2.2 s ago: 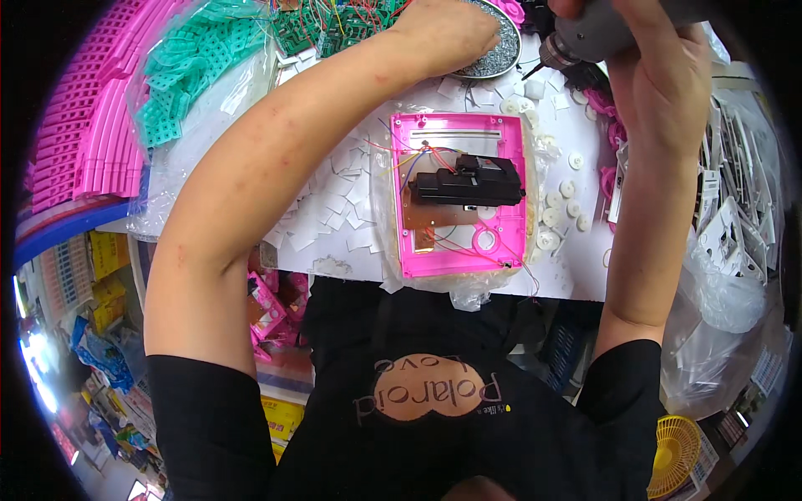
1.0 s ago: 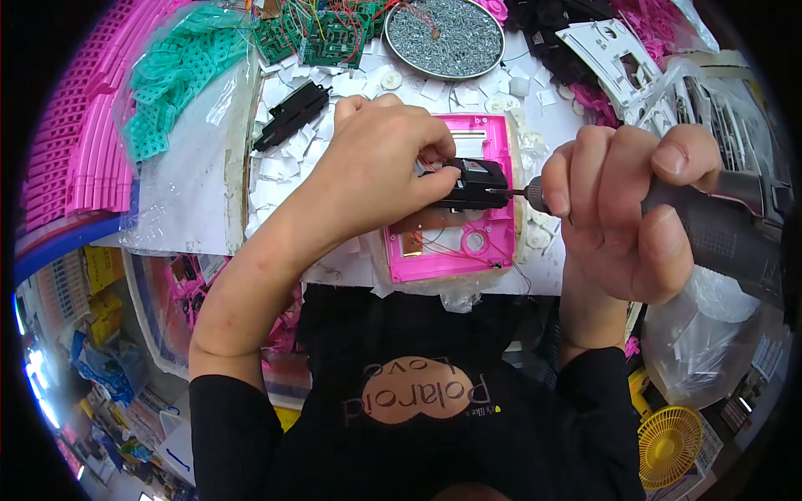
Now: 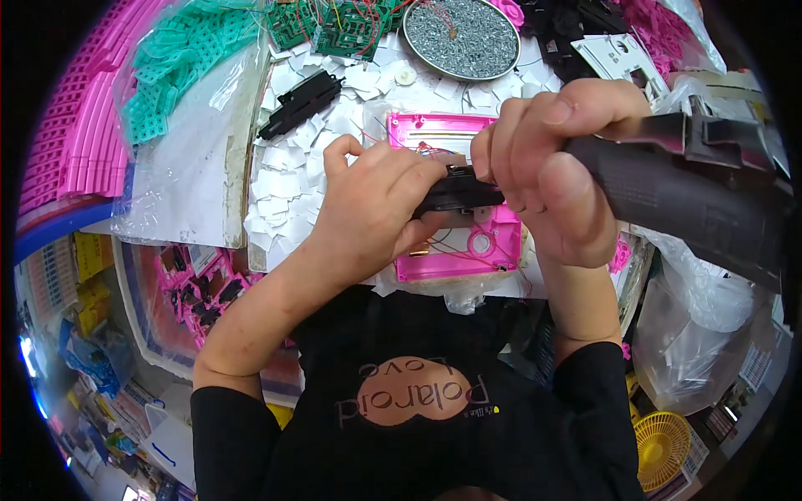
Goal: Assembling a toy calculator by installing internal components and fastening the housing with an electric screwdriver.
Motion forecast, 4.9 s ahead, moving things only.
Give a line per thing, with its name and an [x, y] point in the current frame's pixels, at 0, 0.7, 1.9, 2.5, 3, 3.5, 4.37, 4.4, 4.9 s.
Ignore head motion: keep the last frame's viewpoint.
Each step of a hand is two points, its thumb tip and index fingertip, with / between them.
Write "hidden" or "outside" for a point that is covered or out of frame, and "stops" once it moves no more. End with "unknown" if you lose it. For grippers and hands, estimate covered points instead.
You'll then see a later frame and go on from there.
dark grey electric screwdriver: [652, 188] [631, 157] [699, 49] [699, 49] [699, 49] [722, 79] [725, 160] [724, 158] [652, 88]
black plastic roller mechanism: [454, 193] [465, 193] [453, 138] [438, 131] [447, 132] [451, 134] [463, 138] [463, 138] [470, 140]
left hand: [435, 219]/[444, 171] [439, 219]/[443, 178] [436, 200]/[447, 138] [426, 206]/[442, 152] [421, 197]/[441, 141] [477, 57]/[475, 51] [491, 159]/[489, 136] [495, 155]/[491, 130] [483, 155]/[472, 126]
right hand: [554, 175]/[556, 88] [466, 202]/[477, 93] [482, 166]/[485, 126] [483, 152]/[461, 127] [487, 154]/[469, 122] unknown

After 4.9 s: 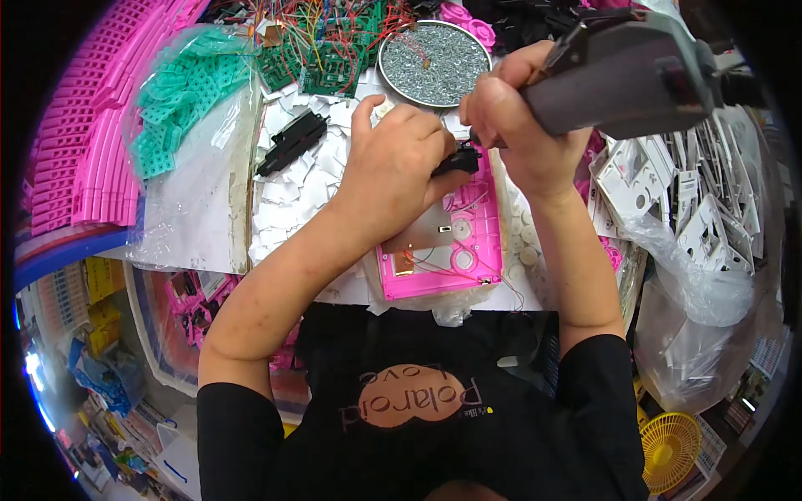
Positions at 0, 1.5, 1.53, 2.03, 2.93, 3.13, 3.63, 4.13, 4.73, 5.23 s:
dark grey electric screwdriver: [608, 88] [652, 56] stops
pink housing panel with keypad holes: hidden hidden hidden hidden hidden [402, 169] [379, 199] [399, 177] [391, 173] [400, 182]
light grey printed faceplate: hidden hidden hidden hidden hidden hidden [643, 175] [692, 338] [388, 204] [381, 216]
left hand: [458, 177]/[445, 150] [436, 285]/[454, 244] [438, 287]/[453, 244] [412, 271]/[416, 223] unknown
right hand: [485, 81]/[502, 78] [481, 231]/[485, 216] [478, 225]/[483, 211] [476, 213]/[479, 202] [467, 237]/[475, 174] [433, 258]/[415, 150] [590, 188]/[623, 152] [692, 317]/[716, 288] [455, 219]/[485, 105] [438, 241]/[449, 171]

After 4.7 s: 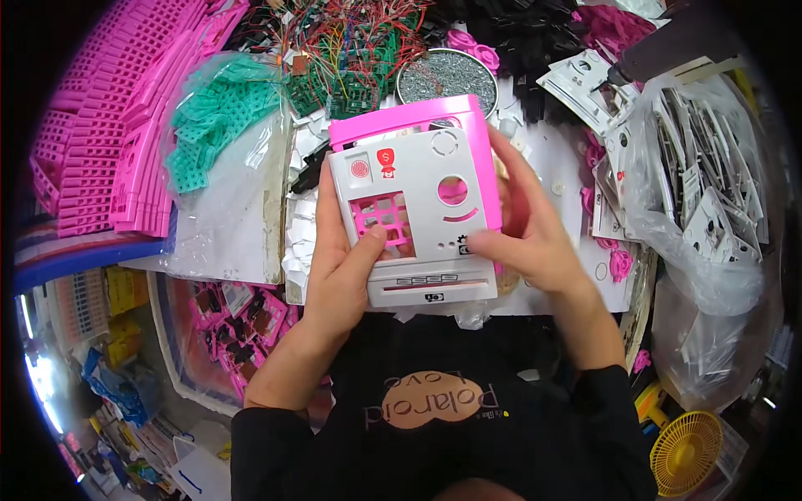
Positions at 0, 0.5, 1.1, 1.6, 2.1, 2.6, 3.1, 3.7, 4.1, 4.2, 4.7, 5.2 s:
pink housing panel with keypad holes: [414, 188] [422, 195] [406, 204] [385, 199] [395, 197] [441, 206] [443, 164] [454, 241] [451, 231] stops
light grey printed faceplate: [412, 215] [410, 225] [407, 229] [383, 220] [390, 212] [437, 223] [440, 176] [452, 233] [450, 224] [449, 214] [449, 204] [449, 204]
small white plastic disc: hidden hidden hidden hidden hidden hidden hidden hidden hidden hidden [529, 275] [492, 281]
left hand: [379, 230]/[336, 159] [389, 240]/[322, 171] [351, 267]/[294, 201] [295, 180]/[326, 173] [309, 218]/[349, 205] [336, 223]/[365, 208] [338, 180]/[369, 168] [394, 260]/[428, 238] [402, 276]/[426, 230] [436, 296]/[455, 247] [439, 296]/[460, 259] [489, 299]/[484, 290]
right hand: [470, 224]/[490, 125] [457, 244]/[463, 185] [461, 247]/[451, 191] [453, 292]/[454, 210] [452, 279]/[456, 210] [494, 218]/[505, 164] [486, 238]/[507, 151] [515, 238]/[496, 205] [487, 256]/[487, 196] [487, 255]/[487, 197] [530, 288]/[540, 274] [500, 280]/[498, 267]

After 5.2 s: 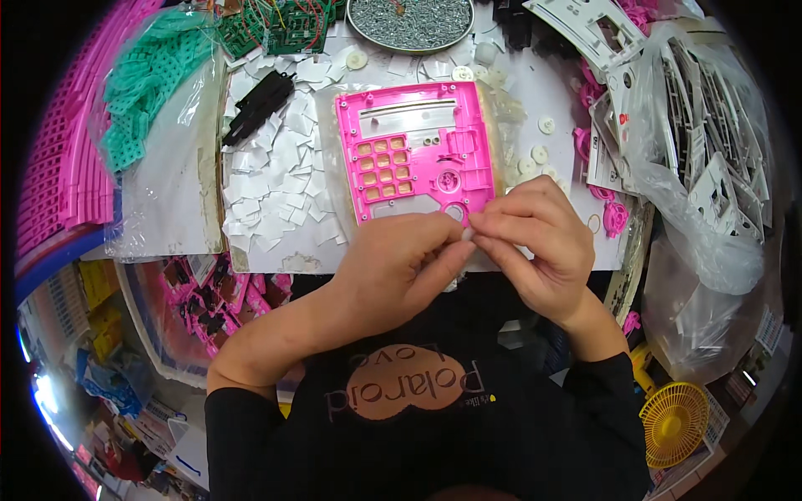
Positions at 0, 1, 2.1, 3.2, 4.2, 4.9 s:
dark grey electric screwdriver: [680, 23] [680, 23] hidden [629, 183] [678, 47] [674, 4]
small white plastic disc: [470, 233] hidden [450, 181] stops
left hand: [467, 258]/[460, 247] [378, 194]/[377, 176] [426, 24]/[411, 28] [446, 216]/[442, 181] [180, 75]/[167, 72] [216, 127]/[245, 104]
right hand: [480, 235]/[479, 219] [452, 173]/[454, 164] unknown

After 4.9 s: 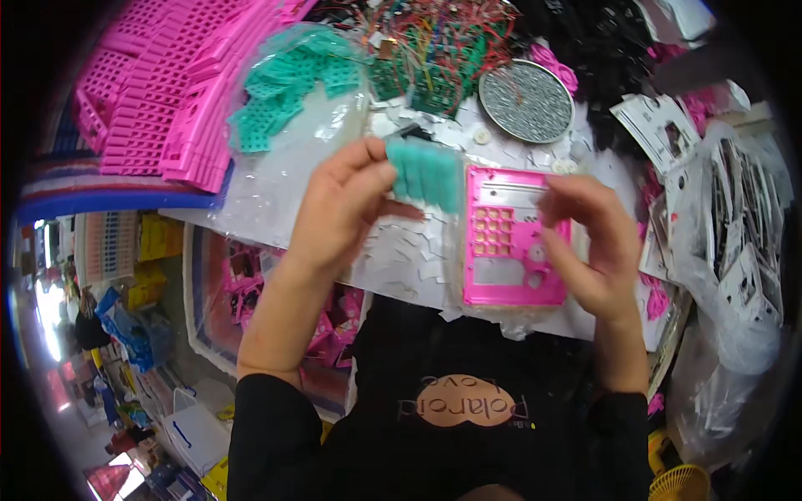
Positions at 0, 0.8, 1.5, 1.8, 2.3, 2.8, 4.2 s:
teal rubber keypad: [424, 173] [495, 233] [487, 233] [495, 233] stops
brown and green circuit board with wires: hidden hidden [440, 90] [431, 85] [436, 73] [426, 37] [495, 171]
left hand: [385, 158]/[409, 148] [405, 164]/[407, 161] [420, 88]/[399, 86] [418, 68]/[410, 70] [410, 81]/[408, 48] [366, 98]/[361, 79] [420, 239]/[418, 213]
right hand: [549, 241]/[553, 189] [493, 222]/[494, 205] [481, 314]/[487, 233] [494, 280]/[492, 214] [441, 42]/[447, 56] outside [554, 176]/[549, 161]

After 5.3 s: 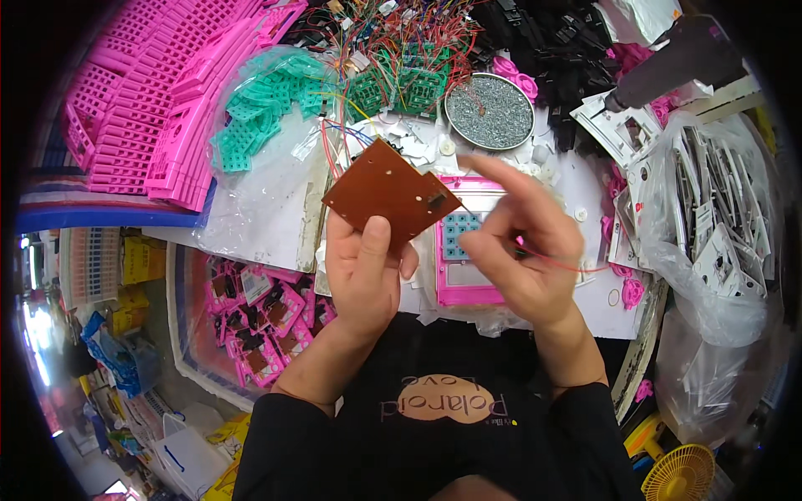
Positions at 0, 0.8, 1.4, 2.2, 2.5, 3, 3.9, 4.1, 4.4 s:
dark grey electric screwdriver: [670, 69] [670, 69] [670, 69] [670, 69] [670, 69] [670, 69] [620, 143] [614, 197] [635, 201]
brown and green circuit board with wires: [390, 198] [487, 376] [472, 237] [464, 233] [467, 234] [464, 233] [476, 241] hidden hidden
left hand: [367, 213]/[368, 177] [454, 381]/[463, 361] [444, 326]/[457, 285] [447, 301]/[455, 256] [458, 206]/[462, 188] [485, 112]/[468, 112] [484, 237]/[489, 227] [488, 242]/[493, 232] [500, 234]/[498, 226]
right hand: [464, 248]/[473, 168] [591, 365]/[624, 285] [480, 233]/[469, 207] [480, 284]/[468, 238] [479, 284]/[469, 237] [471, 287]/[467, 244] [619, 156]/[584, 80] [605, 230]/[580, 147] [622, 213]/[605, 156]

